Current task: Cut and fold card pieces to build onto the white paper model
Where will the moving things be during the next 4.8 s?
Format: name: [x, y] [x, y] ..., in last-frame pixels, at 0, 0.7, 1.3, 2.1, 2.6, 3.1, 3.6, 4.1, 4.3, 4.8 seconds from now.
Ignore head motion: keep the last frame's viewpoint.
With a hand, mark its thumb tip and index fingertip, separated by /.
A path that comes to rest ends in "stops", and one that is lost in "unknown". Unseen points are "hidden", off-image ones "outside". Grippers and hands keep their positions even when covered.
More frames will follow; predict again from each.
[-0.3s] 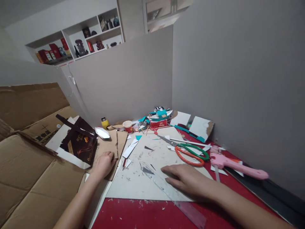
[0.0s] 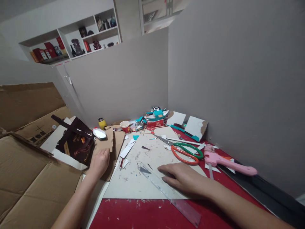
large corrugated cardboard sheet: [103, 144] [103, 140] [158, 153] [129, 141] [131, 153] [131, 153] [129, 152] [129, 156] [127, 156] [128, 158]
orange and green scissors: [182, 150] [182, 150] [182, 150] [182, 150] [175, 146] [176, 144] [186, 160] [178, 162] [178, 163] [178, 169]
left hand: [108, 154]/[110, 150] [99, 150]/[100, 144] [157, 192]/[169, 185] [127, 131]/[127, 130] [129, 137]/[131, 137] [128, 136]/[131, 136] [127, 134]/[131, 133] [131, 139]/[135, 139] [130, 139]/[135, 138] [133, 142]/[137, 141]
right hand: [166, 177]/[166, 180] [164, 176]/[165, 180] [168, 155]/[161, 152] [179, 186]/[176, 178] [189, 155]/[187, 153] [180, 149]/[183, 148] [189, 171]/[185, 164] [181, 175]/[180, 170] [183, 177]/[184, 174] [180, 178]/[186, 180]

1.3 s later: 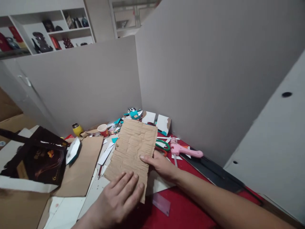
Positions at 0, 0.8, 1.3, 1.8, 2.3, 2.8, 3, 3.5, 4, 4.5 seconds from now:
large corrugated cardboard sheet: [132, 156] [105, 147] [106, 160] [104, 159] [102, 159] [101, 163] [99, 163] [100, 165] [101, 167] [103, 168]
orange and green scissors: [162, 147] [162, 147] [148, 145] [148, 143] [156, 157] [150, 161] [149, 162] [150, 167] [151, 170] [149, 171]
left hand: [131, 198]/[142, 186] [102, 137]/[103, 135] [105, 143]/[108, 143] [103, 142]/[107, 142] [102, 141]/[107, 139] [106, 145]/[111, 144] [105, 146]/[111, 143] [108, 148]/[113, 146] [110, 150]/[115, 150] [113, 153]/[119, 152]
right hand: [140, 156]/[135, 154] [152, 184]/[150, 176] [160, 151]/[158, 149] [153, 147]/[155, 145] [159, 167]/[157, 160] [153, 172]/[153, 167] [155, 174]/[155, 170] [152, 176]/[158, 176] [151, 178]/[159, 181] [150, 177]/[160, 181]

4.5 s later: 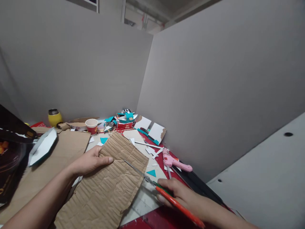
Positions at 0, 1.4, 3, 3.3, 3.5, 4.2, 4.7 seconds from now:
large corrugated cardboard sheet: [105, 184] [114, 190] [68, 163] stops
narrow corrugated cardboard strip: hidden hidden [147, 158] [156, 168] [156, 168] [148, 159] [139, 155]
orange and green scissors: [160, 189] [156, 185] [169, 157] [181, 153] [185, 153] [170, 155] [162, 156]
left hand: [115, 160]/[120, 159] [122, 168]/[128, 167] [77, 138]/[71, 134] [143, 165]/[134, 152] [148, 166]/[136, 157] [148, 154]/[141, 153] [143, 148]/[139, 146]
right hand: [156, 194]/[166, 200] [152, 193]/[143, 185] [155, 161]/[160, 164] [164, 155]/[168, 159] [166, 154]/[171, 158] [158, 163]/[162, 158] [149, 164]/[152, 159]

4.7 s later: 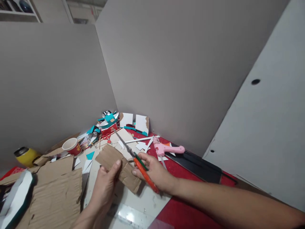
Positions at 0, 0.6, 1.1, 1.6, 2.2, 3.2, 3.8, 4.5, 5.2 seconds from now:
narrow corrugated cardboard strip: [119, 168] [88, 169] [99, 171] [102, 173] [108, 178] [111, 188] [116, 192] [121, 196] [114, 178]
orange and green scissors: [137, 163] [137, 179] [137, 183] [138, 184] [139, 186] hidden [141, 187] [139, 184] [144, 171]
left hand: [119, 159]/[118, 156] [89, 157]/[90, 149] [100, 159]/[102, 154] [103, 159]/[103, 149] [108, 166]/[111, 160] [107, 165]/[110, 162] [114, 169]/[116, 168] [117, 170]/[120, 169] [109, 162]/[111, 161]
right hand: [130, 176]/[136, 165] [138, 197]/[132, 190] [133, 197]/[139, 193] unknown

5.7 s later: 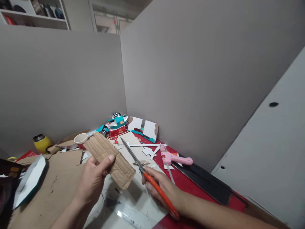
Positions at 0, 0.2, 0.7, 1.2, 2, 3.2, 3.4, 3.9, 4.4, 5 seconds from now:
narrow corrugated cardboard strip: [110, 160] [105, 158] [109, 159] [111, 161] [115, 168] [118, 176] [118, 177] [122, 179] [125, 180] [98, 187]
orange and green scissors: [146, 175] [146, 181] [147, 186] [147, 187] [147, 188] [149, 181] [147, 183] [146, 186] [147, 185] [148, 180]
left hand: [115, 154]/[115, 151] [109, 153]/[110, 149] [115, 155]/[115, 151] [114, 155]/[115, 151] [116, 155]/[117, 151] [116, 154]/[116, 154] [116, 155]/[118, 153] [121, 159]/[122, 155] [124, 160]/[126, 158] [116, 162]/[113, 163]
right hand: [142, 183]/[145, 185] [142, 193]/[145, 190] [142, 197]/[146, 195] [141, 198]/[152, 197] [141, 197]/[149, 198] [143, 191]/[149, 192] [141, 196]/[146, 192] [140, 197]/[142, 191] [145, 196]/[144, 197] [144, 192]/[148, 187]

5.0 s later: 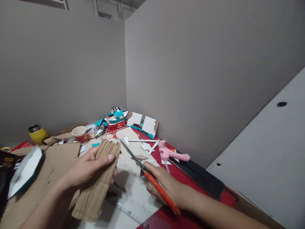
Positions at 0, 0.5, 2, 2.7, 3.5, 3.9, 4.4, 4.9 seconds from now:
narrow corrugated cardboard strip: [98, 180] [92, 185] [93, 190] [104, 149] [130, 159] [125, 170] [127, 169] [133, 168]
orange and green scissors: [147, 174] [147, 181] [147, 183] [149, 164] [160, 161] [149, 157] [151, 167] [151, 167]
left hand: [117, 156]/[112, 157] [117, 168]/[115, 169] [119, 178]/[116, 177] [100, 134]/[103, 129] [129, 161]/[130, 156] [116, 171]/[128, 166] [124, 174]/[137, 167] [130, 166]/[129, 167]
right hand: [142, 185]/[147, 181] [143, 195]/[149, 186] [142, 197]/[152, 190] [141, 170]/[147, 179] [146, 165]/[149, 163] [145, 158]/[149, 159] [146, 161]/[143, 143] [140, 154]/[132, 145]

